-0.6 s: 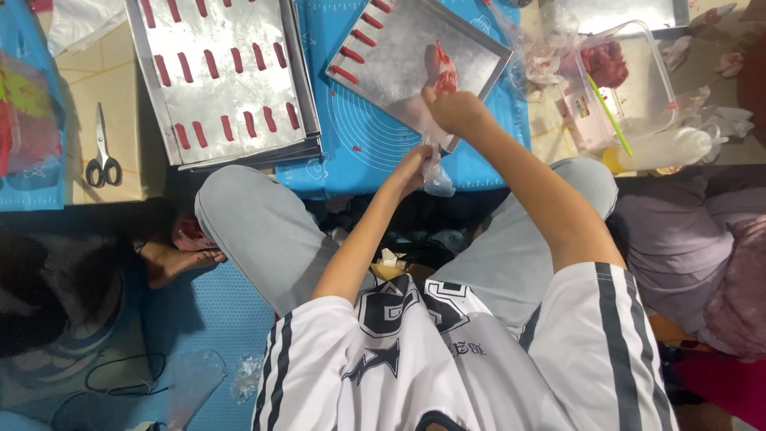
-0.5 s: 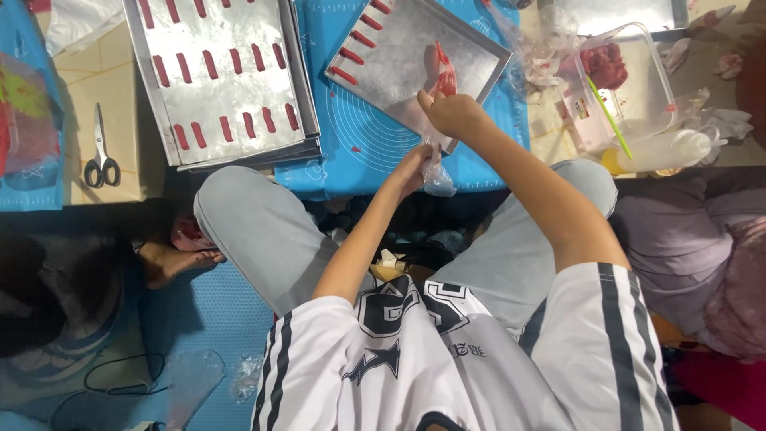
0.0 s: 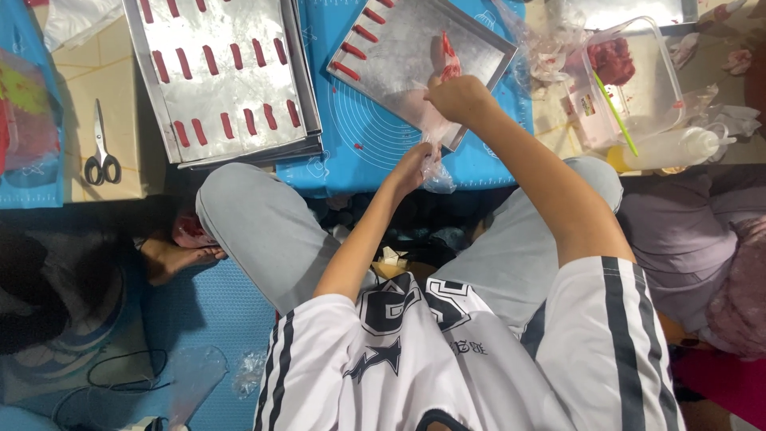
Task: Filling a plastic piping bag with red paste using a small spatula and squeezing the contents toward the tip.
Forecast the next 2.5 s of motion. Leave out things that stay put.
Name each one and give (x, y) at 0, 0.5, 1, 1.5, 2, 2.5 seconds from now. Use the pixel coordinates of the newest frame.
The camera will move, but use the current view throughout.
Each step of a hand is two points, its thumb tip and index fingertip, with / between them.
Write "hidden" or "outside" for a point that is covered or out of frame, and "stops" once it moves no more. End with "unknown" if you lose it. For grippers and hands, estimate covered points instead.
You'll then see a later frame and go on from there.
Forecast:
pink plastic scraper: (425, 99) (425, 85) (428, 80) (427, 77) (429, 67) (445, 89)
right hand: (428, 96)/(442, 79) (438, 97)/(440, 91) (440, 95)/(440, 89) (438, 95)/(436, 84) (444, 83)/(440, 74) (458, 99)/(450, 94)

